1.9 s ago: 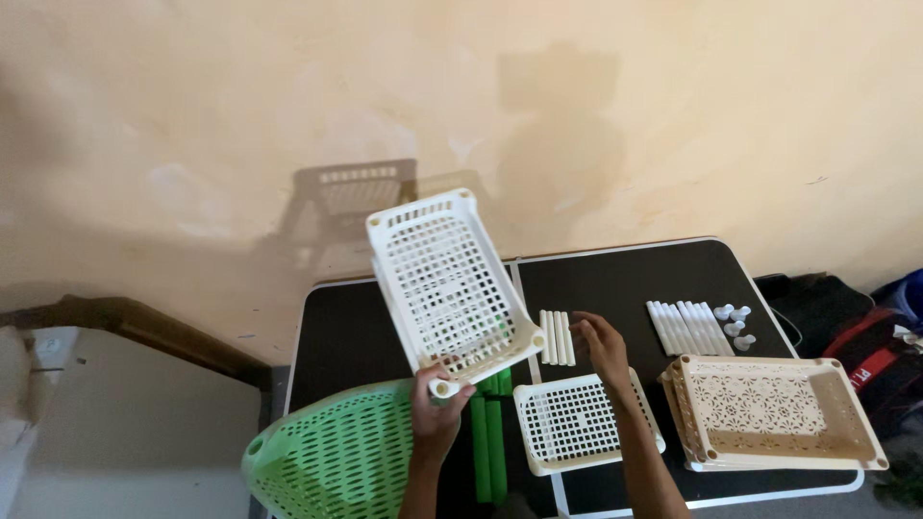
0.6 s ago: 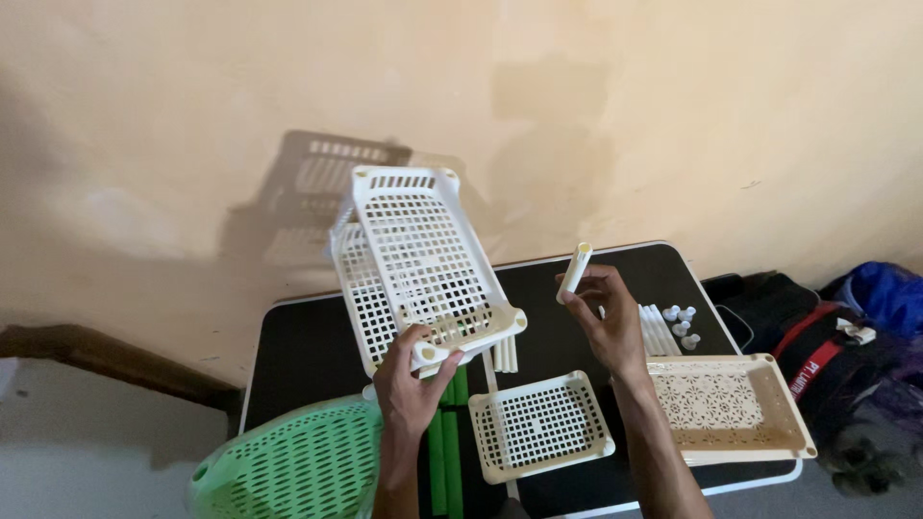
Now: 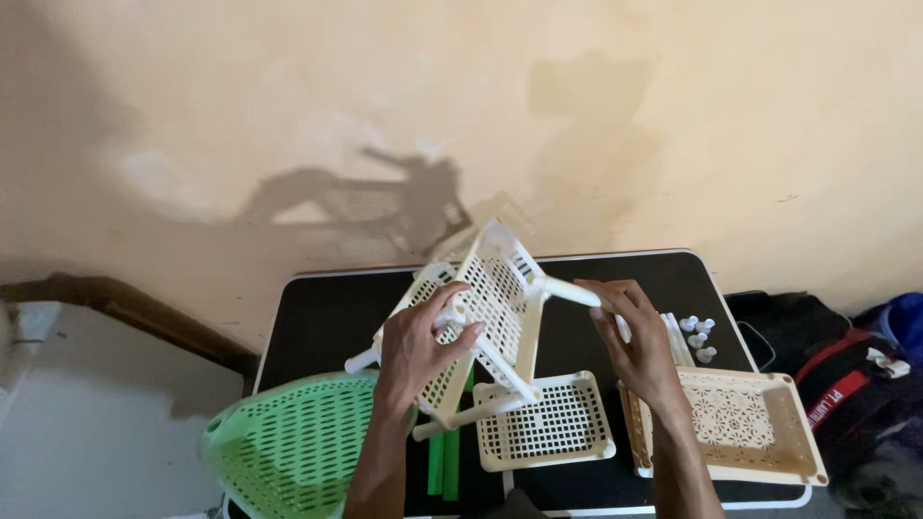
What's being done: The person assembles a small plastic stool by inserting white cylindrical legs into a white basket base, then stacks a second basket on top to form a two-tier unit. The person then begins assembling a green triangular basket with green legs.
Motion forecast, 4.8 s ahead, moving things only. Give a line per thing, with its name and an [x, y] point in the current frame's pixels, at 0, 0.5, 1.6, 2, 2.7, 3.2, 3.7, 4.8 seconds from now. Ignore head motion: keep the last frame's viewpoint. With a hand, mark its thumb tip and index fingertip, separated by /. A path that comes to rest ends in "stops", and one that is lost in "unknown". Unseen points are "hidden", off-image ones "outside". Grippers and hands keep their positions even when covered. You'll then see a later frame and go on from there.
white two-tier basket rack: [469, 329] [477, 391] [456, 334] [461, 328] [453, 339] [452, 334] [493, 338] [521, 320]
white cylindrical leg: [580, 296] [532, 330] [558, 354] [560, 362] [551, 356] [542, 363] [459, 314] [495, 218]
left hand: [480, 327]/[463, 289] [510, 364]/[502, 318] [528, 364]/[510, 335] [526, 371]/[514, 347] [525, 367]/[512, 342] [520, 363]/[508, 346] [446, 327]/[443, 305] [476, 341]/[461, 306]
right hand: [592, 312]/[580, 288] [560, 341]/[547, 320] [596, 376]/[581, 346] [598, 368]/[578, 355] [584, 369]/[581, 345] [560, 370]/[549, 365] [608, 280]/[610, 242] [608, 297]/[594, 301]

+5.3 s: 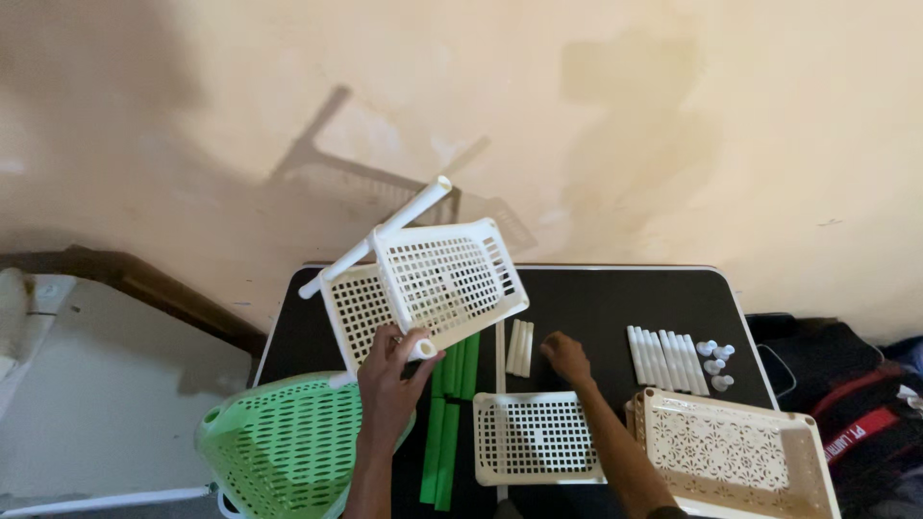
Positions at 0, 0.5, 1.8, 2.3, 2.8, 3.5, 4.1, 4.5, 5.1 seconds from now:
white two-tier basket rack: [425, 293] [409, 312] [462, 425] [460, 423] [453, 397] [516, 310] [518, 347] [548, 281] [467, 269]
white cylindrical leg: [415, 206] [399, 227] [561, 316] [570, 310] [558, 295] [479, 152] [536, 205] [655, 194] [584, 188]
white cylindrical leg: [528, 349] [535, 342] [553, 334] [567, 345] [561, 353] [416, 254] [450, 264] [555, 159] [519, 148]
left hand: [439, 356]/[425, 329] [425, 369]/[411, 342] [508, 349]/[511, 312] [525, 363]/[521, 325] [526, 367]/[519, 326] [425, 292]/[406, 258] [430, 303]/[422, 273] [527, 368]/[486, 303] [486, 368]/[461, 333]
right hand: [537, 340]/[543, 336] [527, 356]/[543, 345] [576, 340]/[566, 321] [595, 357]/[572, 334] [578, 363]/[567, 346] [682, 304]/[685, 271] [594, 339]/[579, 335] [590, 334]/[581, 325] [555, 316]/[553, 309]

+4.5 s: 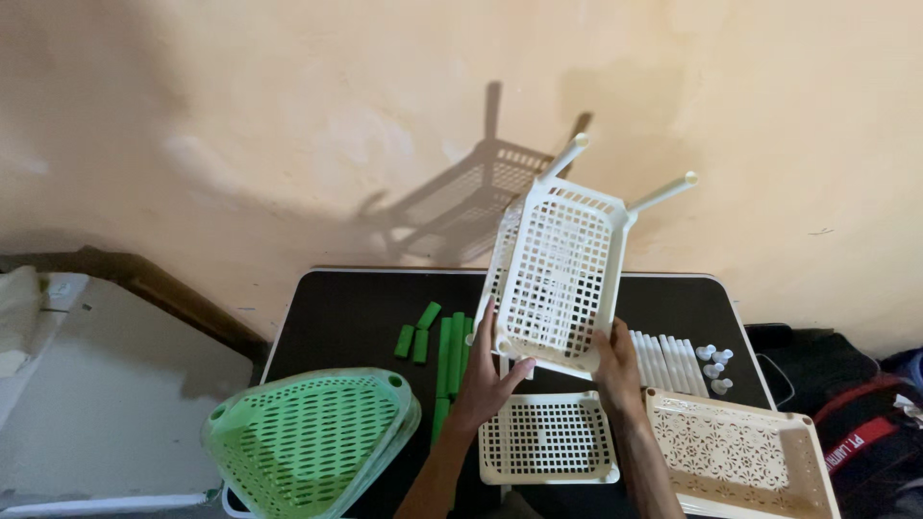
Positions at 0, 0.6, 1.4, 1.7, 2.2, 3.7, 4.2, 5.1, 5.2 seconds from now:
white two-tier basket rack: [555, 278] [476, 266] [399, 287] [442, 267] [515, 334] [471, 393] [472, 400] [543, 355] [541, 356]
white cylindrical leg: [662, 193] [592, 187] [488, 190] [527, 167] [649, 282] hidden hidden [695, 328] [692, 326]
white cylindrical leg: [564, 159] [529, 147] [425, 167] [433, 132] [578, 214] [577, 311] [567, 322] [613, 232] [616, 235]
white cylindrical leg: [530, 351] [530, 351] [541, 316] [605, 257] [629, 300] [576, 380] [586, 395] [448, 312] [460, 295]
left hand: [535, 363]/[495, 299] [494, 363]/[470, 328] [438, 377]/[406, 352] [426, 346]/[402, 318] [471, 329]/[467, 306] [546, 390]/[536, 350] [570, 404]/[535, 371] [449, 337]/[458, 320] [447, 326]/[452, 301]
right hand: [596, 332]/[587, 323] [560, 314]/[558, 309] [534, 333]/[547, 332] [606, 287]/[607, 269] [632, 323]/[630, 300] [620, 381]/[594, 357] [607, 392]/[594, 396] [635, 342]/[643, 331] [635, 342]/[639, 335]

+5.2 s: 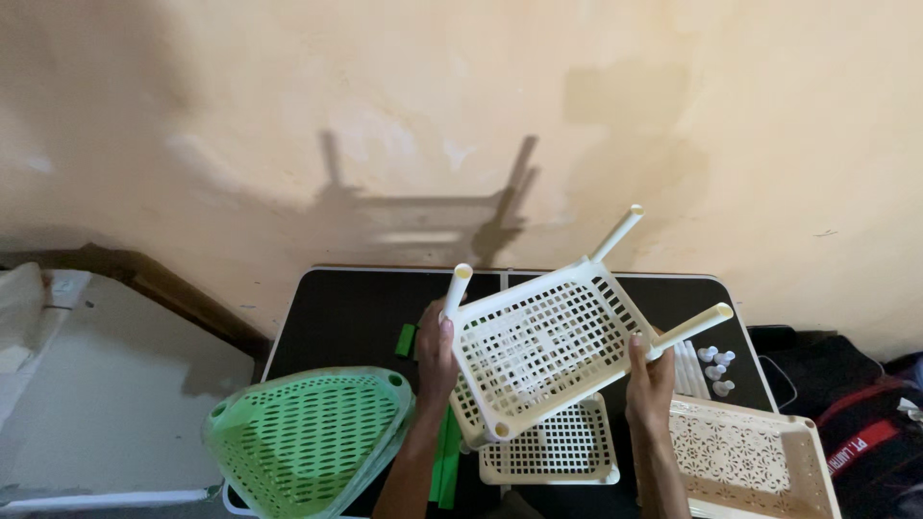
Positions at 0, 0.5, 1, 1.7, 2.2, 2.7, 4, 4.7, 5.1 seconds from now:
white two-tier basket rack: [541, 353] [548, 316] [430, 274] [394, 295] [452, 260] [475, 275] [490, 399] [473, 344] [483, 352]
white cylindrical leg: [692, 326] [689, 328] [576, 260] [528, 267] [587, 215] [605, 227] [607, 509] [551, 436] [548, 437]
white cylindrical leg: [617, 234] [641, 235] [542, 161] [484, 182] [520, 134] [544, 167] [598, 417] [556, 351] [565, 358]
white cylindrical leg: [456, 291] [486, 233] [426, 230] [400, 244] [342, 192] [404, 186] [590, 287] [599, 281] [603, 299]
white cylindrical leg: [521, 344] [521, 344] [521, 344] [530, 336] [679, 245] [646, 282] [577, 358] [587, 389] [589, 404]
left hand: [447, 322]/[452, 298] [522, 377]/[490, 326] [459, 356]/[437, 345] [436, 365]/[415, 353] [439, 332]/[404, 310] [475, 321]/[453, 293] [542, 385]/[551, 333] [538, 404]/[564, 366] [554, 398]/[563, 380]
right hand: [635, 340]/[639, 334] [632, 334]/[638, 327] [536, 322]/[545, 314] [519, 346]/[534, 345] [651, 281]/[666, 264] [624, 316]/[637, 299] [604, 367]/[596, 348] [619, 413]/[610, 382] [614, 409]/[595, 409]

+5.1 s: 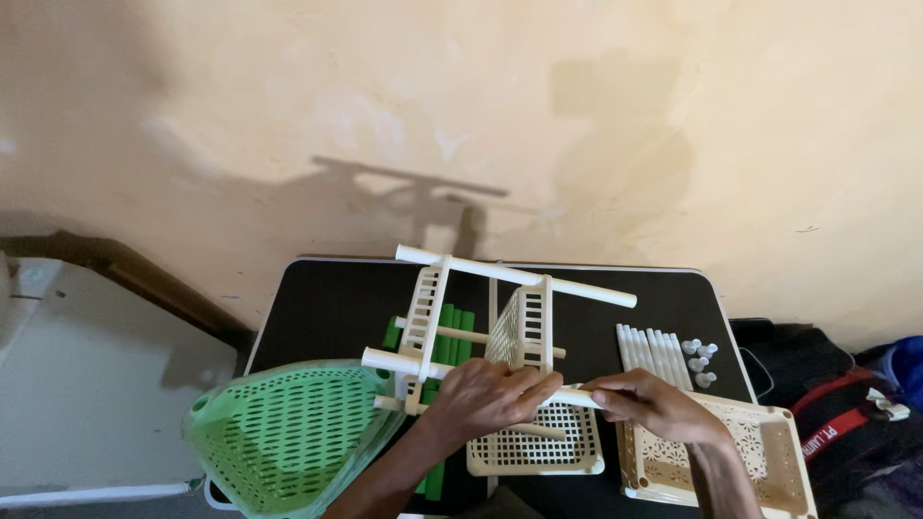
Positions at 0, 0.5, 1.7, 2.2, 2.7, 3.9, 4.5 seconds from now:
white two-tier basket rack: [473, 346] [438, 329] [570, 287] [560, 294] [550, 320] stops
white lattice basket: [537, 435] [537, 435] [537, 435] [537, 435] [537, 435] [555, 313] [575, 303]
white cylindrical leg: [537, 430] [573, 382] [650, 310] [631, 307] stops
white cylindrical leg: [555, 352] [559, 297] [645, 221] [617, 240] [616, 248] stops
white cylindrical leg: [594, 293] [522, 214] [491, 214] [492, 231] [488, 240] stops
white cylindrical leg: [577, 396] [539, 311] [478, 294] [483, 298] [479, 308] stops
left hand: [543, 391]/[552, 373] [489, 334]/[487, 307] [494, 311]/[478, 288] [494, 317]/[478, 293] [472, 347]/[451, 324] [453, 341]/[441, 305] [445, 334]/[444, 299]
right hand: [601, 401]/[582, 401] [746, 313]/[709, 294] [619, 313]/[632, 305] [599, 312]/[601, 309] [601, 349]/[631, 330] [667, 340]/[675, 307] [699, 345]/[684, 320]

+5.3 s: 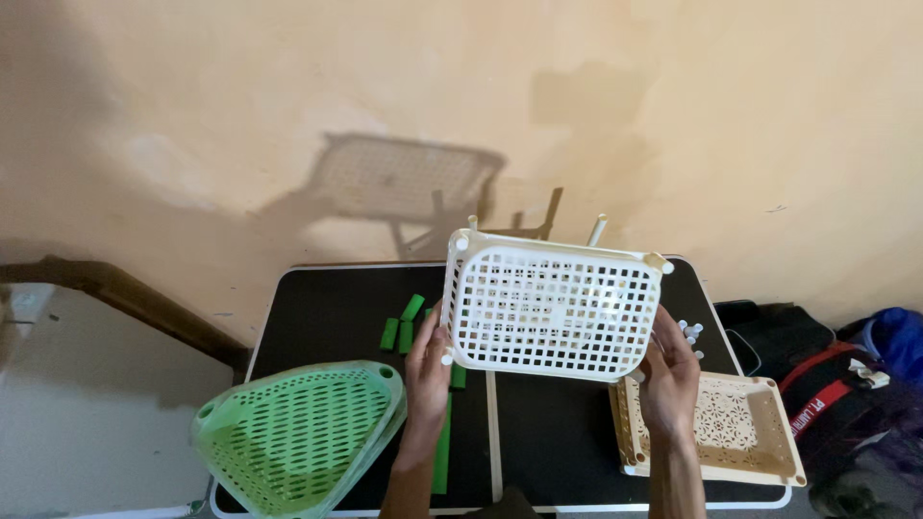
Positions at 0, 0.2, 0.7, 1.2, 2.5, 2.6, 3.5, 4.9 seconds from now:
white two-tier basket rack: [534, 296] [534, 296] [534, 296] [534, 296] [508, 287] [508, 304] [511, 367] [487, 342]
white lattice basket: [554, 307] [570, 319] [554, 326] [621, 349] [749, 290] [732, 281] [650, 331] [635, 365]
white cylindrical leg: [611, 290] [611, 290] hidden hidden [608, 362] [603, 402] [610, 439] [575, 423]
white cylindrical leg: [597, 231] [597, 231] [597, 231] [597, 231] [629, 278] [624, 318] [592, 359] [578, 340]
white cylindrical leg: [473, 223] [473, 223] [473, 223] [473, 223] [543, 163] [558, 182] [543, 244] [580, 285]
white cylindrical leg: [468, 300] [468, 300] [468, 300] [468, 300] [510, 241] [516, 253] [549, 311] [584, 401]
left hand: [437, 330]/[442, 301] [449, 338]/[446, 306] [460, 348]/[463, 311] [517, 351]/[521, 310] [483, 263]/[475, 243] [489, 268]/[476, 247] [517, 335]/[511, 307] [543, 402]/[550, 386]
right hand: [651, 343]/[654, 309] [714, 342]/[671, 310] [668, 347]/[655, 320] [548, 400]/[532, 361] [745, 316]/[787, 290] [721, 294]/[763, 267] [595, 309]/[619, 271] [629, 298]/[627, 280]

